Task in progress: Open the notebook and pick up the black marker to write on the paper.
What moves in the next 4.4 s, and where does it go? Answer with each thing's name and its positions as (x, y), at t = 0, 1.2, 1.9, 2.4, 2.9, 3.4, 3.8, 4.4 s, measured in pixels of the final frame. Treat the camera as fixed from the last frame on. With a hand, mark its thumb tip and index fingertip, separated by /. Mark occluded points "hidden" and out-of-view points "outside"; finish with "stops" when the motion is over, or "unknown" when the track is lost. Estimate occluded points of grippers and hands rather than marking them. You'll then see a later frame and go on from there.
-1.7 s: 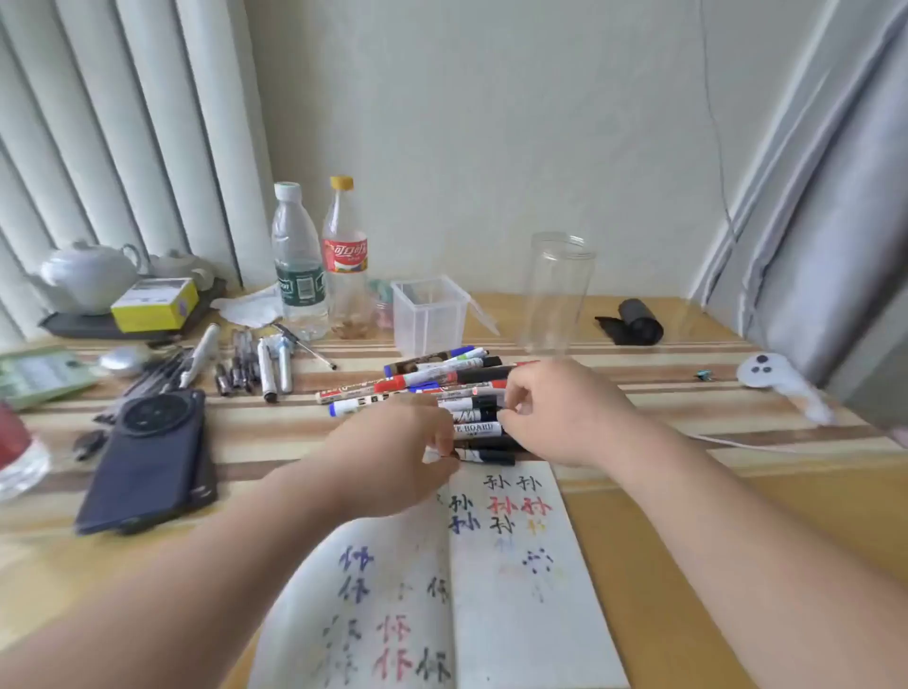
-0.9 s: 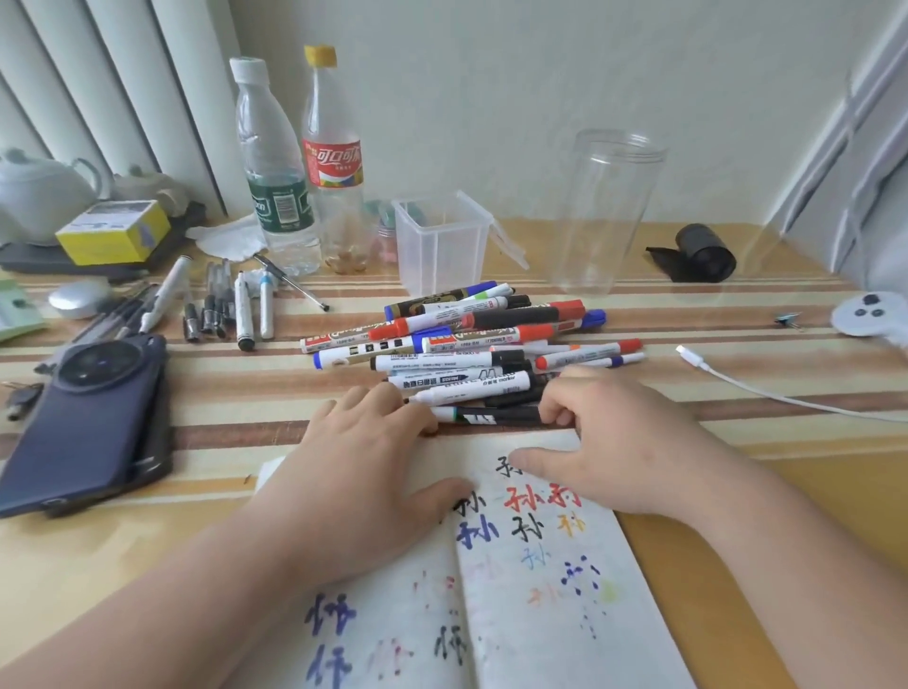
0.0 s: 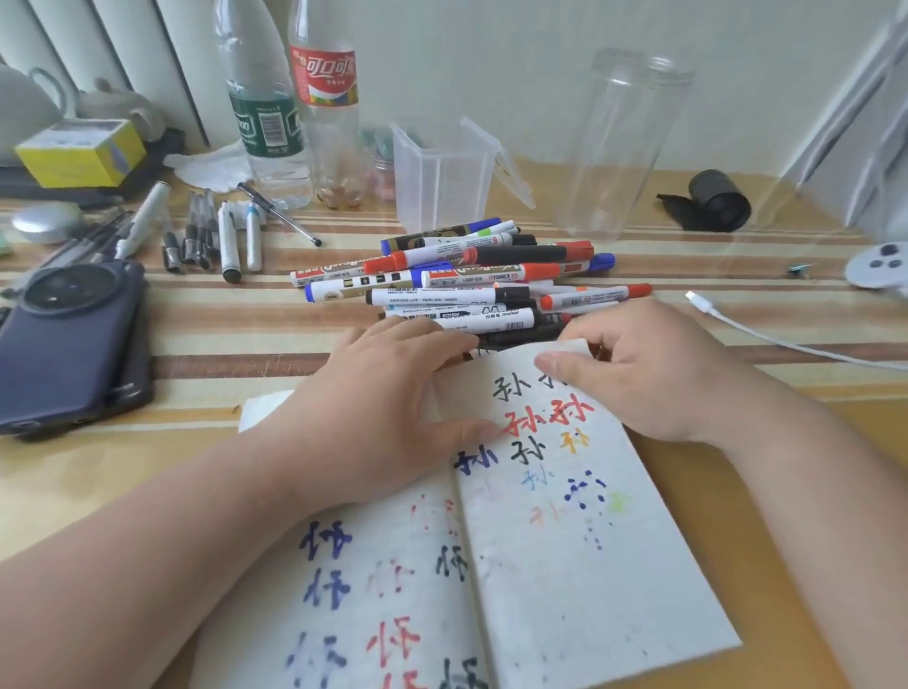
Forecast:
open notebook: (465, 526) (472, 535) (467, 532) (474, 545) (471, 551) (482, 552) (444, 538) (430, 533)
left hand: (509, 426)/(486, 343) (477, 496)/(463, 403) (473, 456)/(464, 395) (514, 372)/(458, 419) (484, 334)/(492, 409) (481, 361)/(477, 395) (303, 411)/(289, 417) (451, 601)/(447, 511)
right hand: (540, 355)/(599, 384) (525, 434)/(538, 374) (543, 358)/(564, 380) (542, 302)/(505, 388) (501, 396)/(484, 401) (583, 293)/(529, 357) (523, 418)/(509, 364) (475, 455)/(450, 390)

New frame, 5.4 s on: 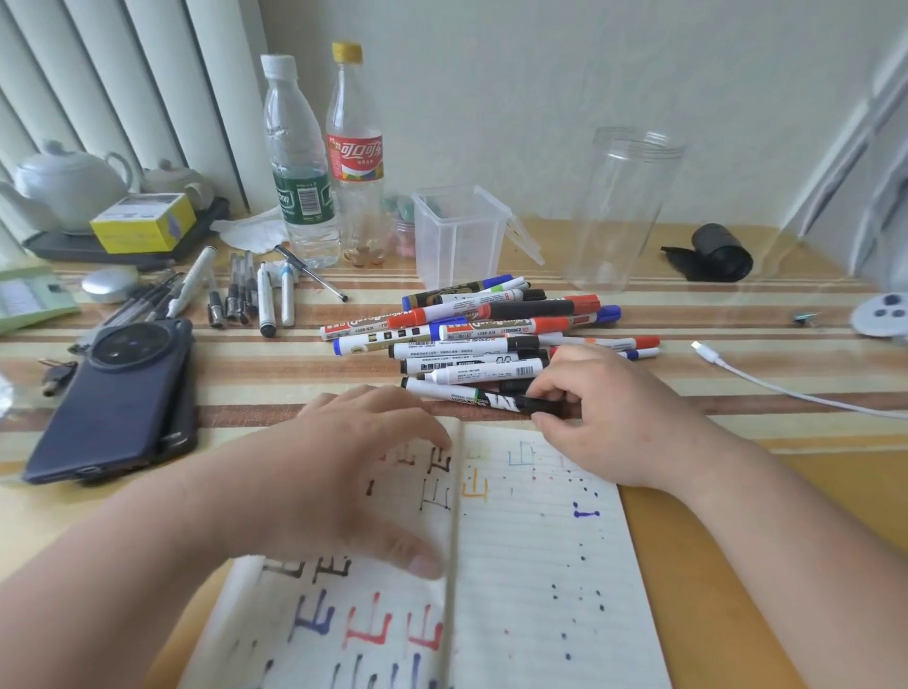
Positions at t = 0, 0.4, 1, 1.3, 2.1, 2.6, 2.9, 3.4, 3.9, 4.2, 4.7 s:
open notebook: (451, 561) (456, 558) (492, 558) stops
black-capped marker with black and white barrel: (490, 398) (504, 373) (561, 377) (529, 395) (508, 426) (516, 428) (606, 370) (564, 346) (547, 352) (541, 356) (495, 353)
left hand: (448, 587)/(470, 436) (454, 453)/(404, 423) (474, 456)/(443, 425) (481, 403)/(480, 422) (483, 413)/(466, 415) (481, 412)/(460, 413) (450, 402)/(442, 378) (475, 414)/(494, 395) (472, 414)/(477, 392) (495, 420)/(486, 394) (459, 392)/(449, 372)
right hand: (535, 410)/(529, 405) (550, 371)/(555, 360) (605, 299)/(579, 328) (542, 338)/(528, 357) (483, 431)/(473, 444) (477, 432)/(457, 420) (575, 334)/(555, 355) (599, 290)/(549, 323) (575, 302)/(536, 325) (561, 307)/(520, 351) (541, 354)/(568, 336)

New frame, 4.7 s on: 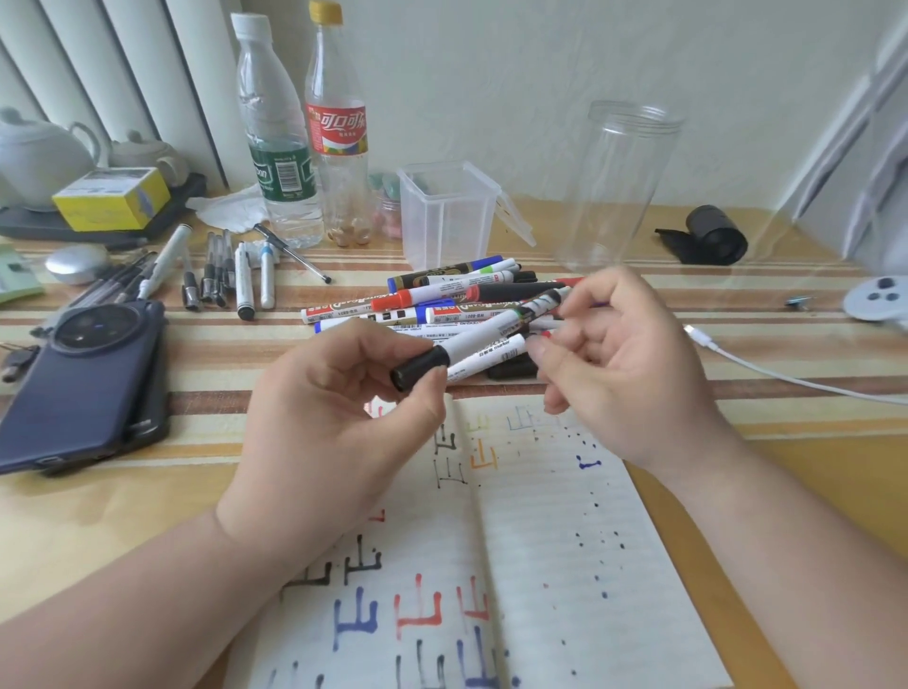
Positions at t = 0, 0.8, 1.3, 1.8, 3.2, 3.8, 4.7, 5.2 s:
black-capped marker with black and white barrel: (480, 335) (613, 300) (600, 361) (583, 368) (581, 389) (575, 390) (575, 388) (631, 395)
left hand: (442, 377)/(432, 356) (487, 559)/(470, 431) (461, 508)/(459, 394) (482, 547)/(468, 422) (482, 570)/(486, 419) (507, 562)/(484, 404) (510, 569)/(485, 399) (496, 584)/(490, 408)
right hand: (530, 337)/(558, 318) (534, 334)/(546, 359) (509, 420)/(495, 427) (500, 435)/(502, 434) (491, 457)/(499, 455) (481, 460)/(492, 457) (491, 463)/(505, 466) (506, 401)/(503, 388)

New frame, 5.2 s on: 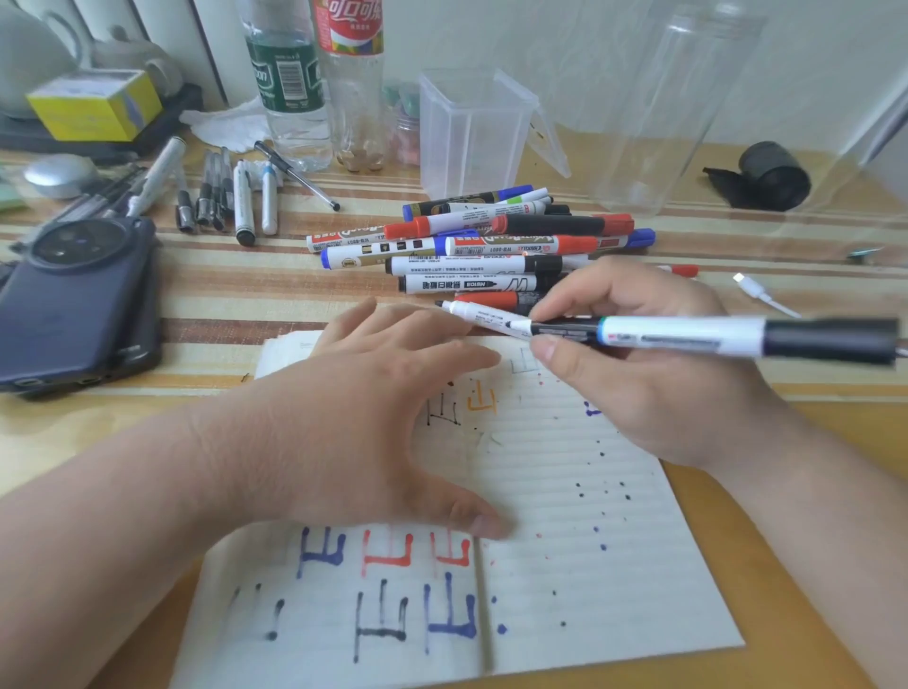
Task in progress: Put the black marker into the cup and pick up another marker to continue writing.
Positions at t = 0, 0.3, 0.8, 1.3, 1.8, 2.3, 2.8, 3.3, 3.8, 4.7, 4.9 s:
black-capped marker with black and white barrel: (695, 335) (566, 379) (514, 326) (539, 304) (612, 322) (524, 344) (528, 347) (580, 243) (731, 23) (786, 36) outside
tall clear plastic jar: (678, 111) (678, 111) (678, 111) (678, 111) (678, 111) (678, 111) (678, 111) (678, 111) (669, 98) (701, 124) (723, 126)
left hand: (524, 538)/(518, 348) (485, 288)/(456, 382) (456, 330)/(480, 321) (503, 296)/(516, 282) (398, 200)/(505, 259) (503, 345)/(477, 330) (514, 319)/(511, 323) (595, 268)/(568, 288) (608, 144)/(601, 188) (580, 166)/(579, 204) (581, 173)/(580, 209)
right hand: (540, 340)/(538, 323) (564, 333)/(543, 324) (591, 320)/(576, 324) (611, 304)/(603, 304) (610, 310)/(573, 297) (543, 332)/(510, 312) (523, 321)/(494, 318) (583, 195)/(588, 225) (723, 14)/(709, 10) outside outside

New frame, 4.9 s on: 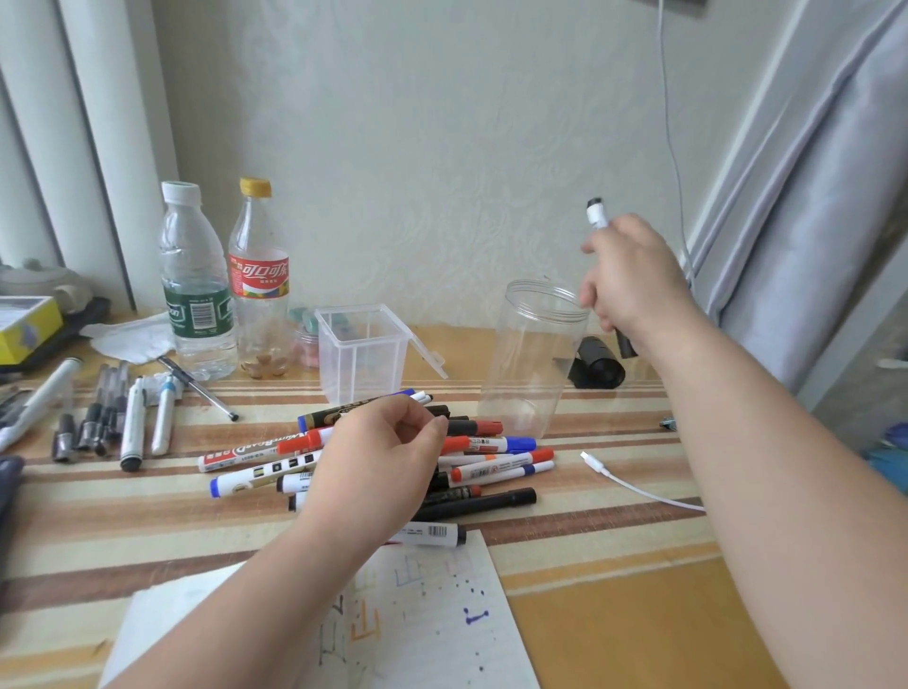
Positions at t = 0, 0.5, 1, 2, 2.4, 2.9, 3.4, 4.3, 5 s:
black-capped marker with black and white barrel: (607, 256) (570, 283) (523, 375) stops
uncapped white whiteboard marker: (418, 533) (418, 533) (418, 533) (526, 520) (473, 562) (472, 593) (456, 616) (456, 618) (461, 613)
left hand: (438, 409)/(439, 438) (436, 410)/(439, 438) (398, 366)/(404, 390) (382, 654)/(360, 549) outside/(399, 563) outside/(419, 577) outside/(428, 587) outside/(430, 580) outside/(429, 583)
right hand: (597, 232)/(588, 246) (572, 240)/(574, 246) (451, 457)/(459, 462) (503, 421)/(552, 453) (441, 574)/(449, 571) (455, 601)/(464, 598) (433, 621)/(449, 611) (426, 622)/(448, 629) (428, 629)/(460, 619)

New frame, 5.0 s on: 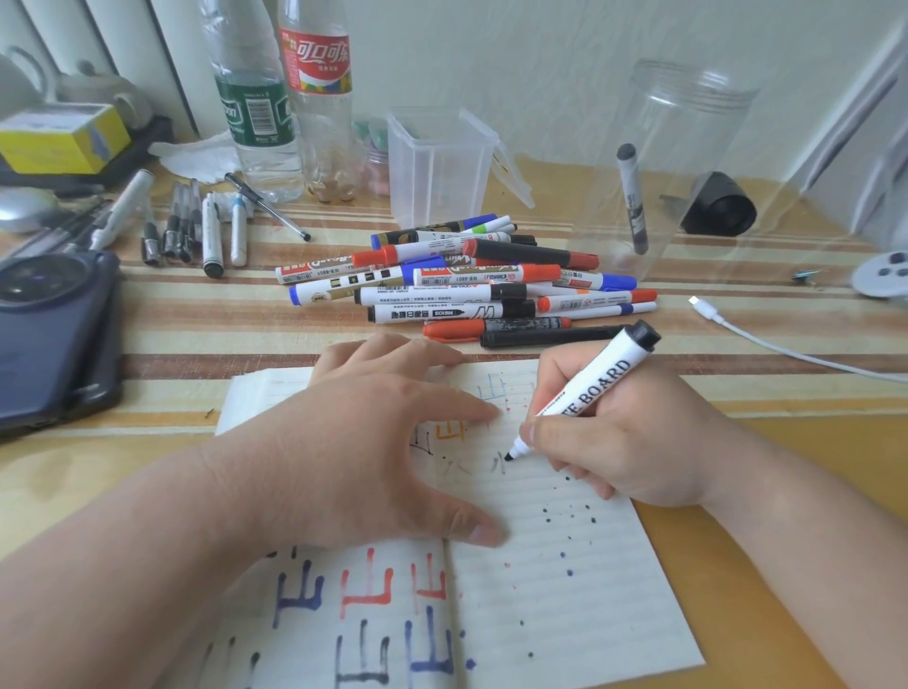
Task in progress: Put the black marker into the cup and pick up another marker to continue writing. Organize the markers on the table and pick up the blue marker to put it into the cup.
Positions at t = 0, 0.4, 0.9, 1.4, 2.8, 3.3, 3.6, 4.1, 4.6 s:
uncapped white whiteboard marker: (585, 389) (579, 372) (484, 376) (347, 276) (368, 282) (395, 296) (381, 284) (291, 243) (319, 254)
white WHITEBOARD marker with black cap: hidden hidden hidden hidden hidden (493, 407) (491, 399) (505, 361) (458, 385)
dark marker with red cap: (494, 328) (494, 328) (494, 328) (494, 328) (509, 364) (496, 336) (496, 344) (484, 337) (478, 350)
slim black marker: (553, 337) (553, 337) (553, 337) (548, 348) (563, 365) (546, 337) (563, 356) (523, 338) (595, 336)
white marker with black cap and bold black label: (451, 311) (451, 311) (451, 311) (451, 311) (446, 342) hidden hidden hidden hidden
white marker with black cap and fine print: (441, 294) (441, 294) (441, 294) (441, 294) (465, 320) hidden hidden hidden hidden
white and gold marker with blue cap: (363, 284) (363, 284) (363, 284) (363, 284) (404, 262) (348, 240) stops
left hand: (522, 548)/(518, 393) (547, 478)/(515, 361) (532, 391)/(516, 303) (369, 281)/(374, 306) (389, 290)/(354, 334) (413, 294)/(369, 344) (405, 280)/(363, 329) (320, 234)/(336, 277) (341, 250)/(345, 293)
right hand: (516, 432)/(551, 428) (503, 391)/(517, 385) (518, 367)/(472, 309) (547, 332)/(561, 276) (562, 386)/(560, 266) (542, 341)/(560, 249) (560, 372)/(555, 289) (523, 365)/(545, 360) (446, 339)/(443, 258)

